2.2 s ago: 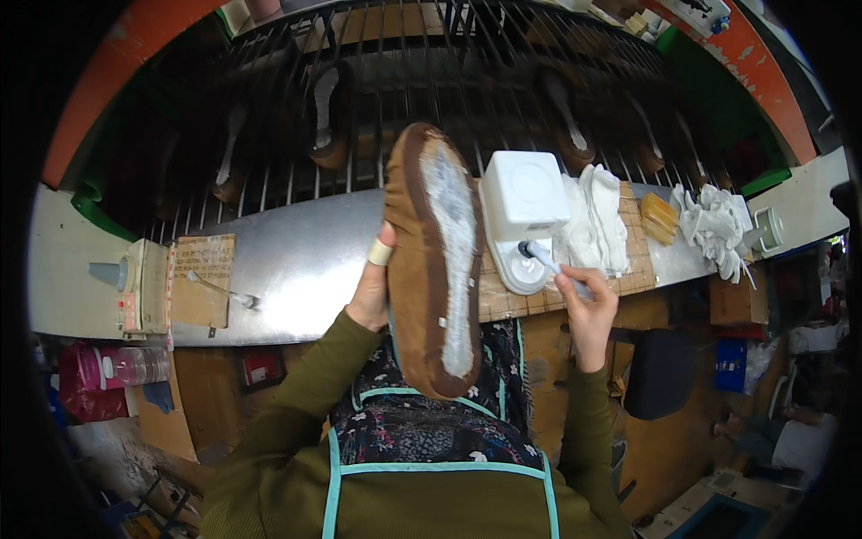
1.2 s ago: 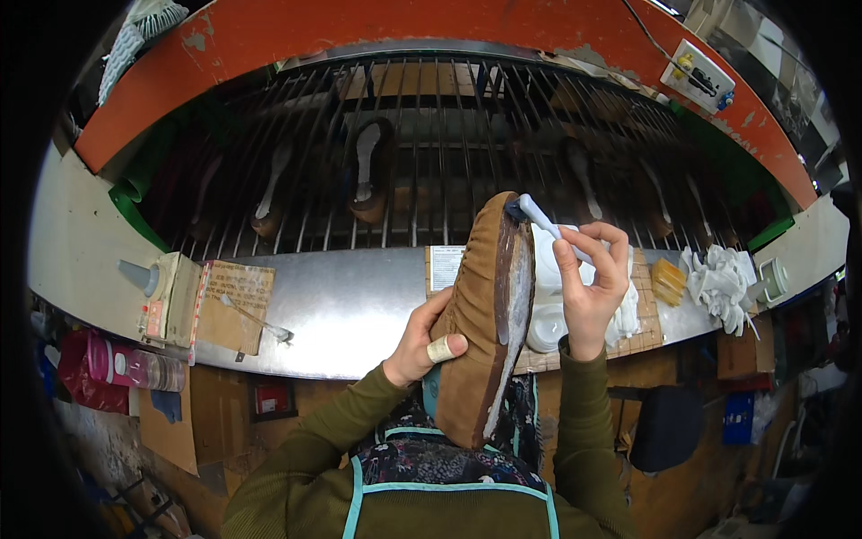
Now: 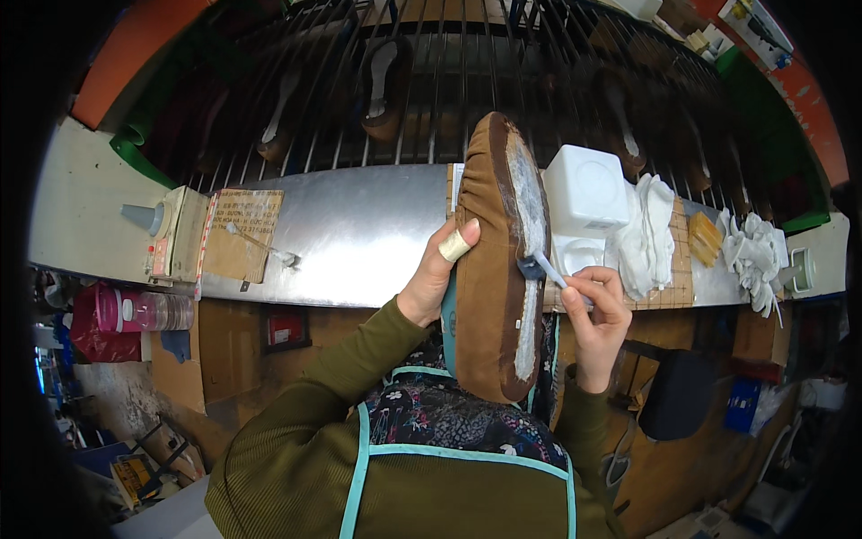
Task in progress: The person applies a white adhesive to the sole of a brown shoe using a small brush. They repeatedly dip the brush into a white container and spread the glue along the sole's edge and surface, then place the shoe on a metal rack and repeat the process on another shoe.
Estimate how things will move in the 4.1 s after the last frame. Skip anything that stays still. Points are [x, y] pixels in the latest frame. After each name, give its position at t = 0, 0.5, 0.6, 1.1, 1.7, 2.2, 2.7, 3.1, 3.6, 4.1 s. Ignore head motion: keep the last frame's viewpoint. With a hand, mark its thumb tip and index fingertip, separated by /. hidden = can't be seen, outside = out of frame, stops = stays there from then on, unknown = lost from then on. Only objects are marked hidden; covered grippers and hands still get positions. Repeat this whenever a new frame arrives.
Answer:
brown suede shoe: [500, 256] [483, 258] [481, 259] [492, 247] [472, 236] [469, 236] [476, 232] [478, 231] [488, 222] [489, 246]
small white-handled glue brush: [556, 278] [547, 232] [545, 237] [560, 241] [534, 293] [536, 270] [551, 341] [550, 293] [574, 299] [570, 272]
left hand: [468, 220]/[501, 213] [466, 236]/[487, 210] [464, 231]/[485, 207] [466, 225]/[487, 199] [453, 225]/[458, 193] [456, 220]/[464, 189] [458, 201]/[466, 182] [465, 202]/[472, 184] [471, 162]/[494, 168] [474, 176]/[515, 203]
right hand: [563, 288]/[566, 275] [559, 246]/[564, 232] [557, 249]/[561, 235] [564, 265]/[566, 251] [539, 307]/[542, 294] [543, 280]/[548, 266] [554, 348]/[557, 335] [556, 304]/[561, 291] [572, 306]/[576, 291] [566, 278]/[568, 256]

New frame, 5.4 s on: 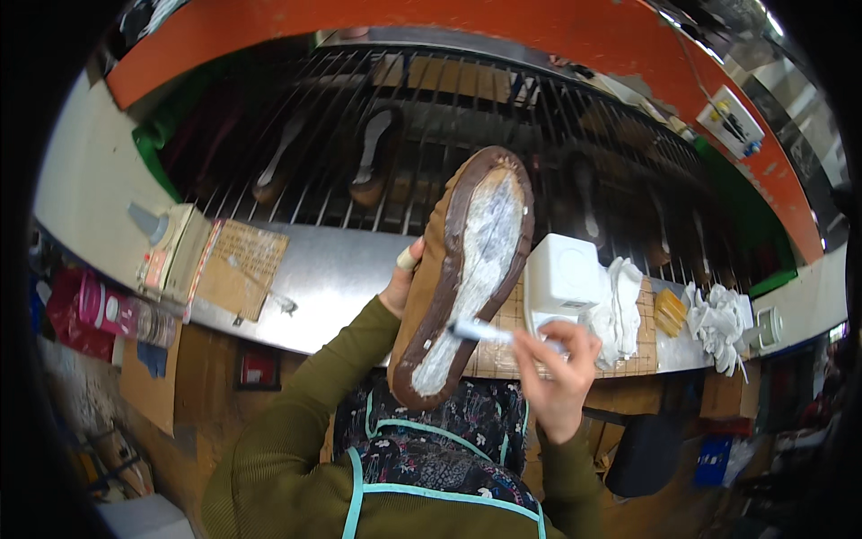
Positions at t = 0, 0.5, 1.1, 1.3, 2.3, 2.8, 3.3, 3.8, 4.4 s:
brown suede shoe: [465, 276] [470, 250] [467, 174] [457, 170] [480, 157] stops
small white-handled glue brush: [502, 336] [589, 335] [566, 372] [569, 366] [582, 349] [579, 358] stops
left hand: [419, 235]/[475, 231] [451, 231]/[477, 224] [451, 179]/[471, 180] [445, 172]/[465, 170] [429, 197]/[456, 199] [435, 204]/[460, 209] [456, 223]/[474, 232] [455, 221]/[471, 223] [453, 223]/[469, 220]
right hand: [522, 348]/[528, 331] [584, 341]/[591, 332] [573, 376]/[578, 370] [577, 374]/[583, 367] [566, 347]/[578, 334] [422, 368]/[434, 373] [438, 354]/[442, 364] [435, 353]/[436, 357] [428, 365]/[429, 363]

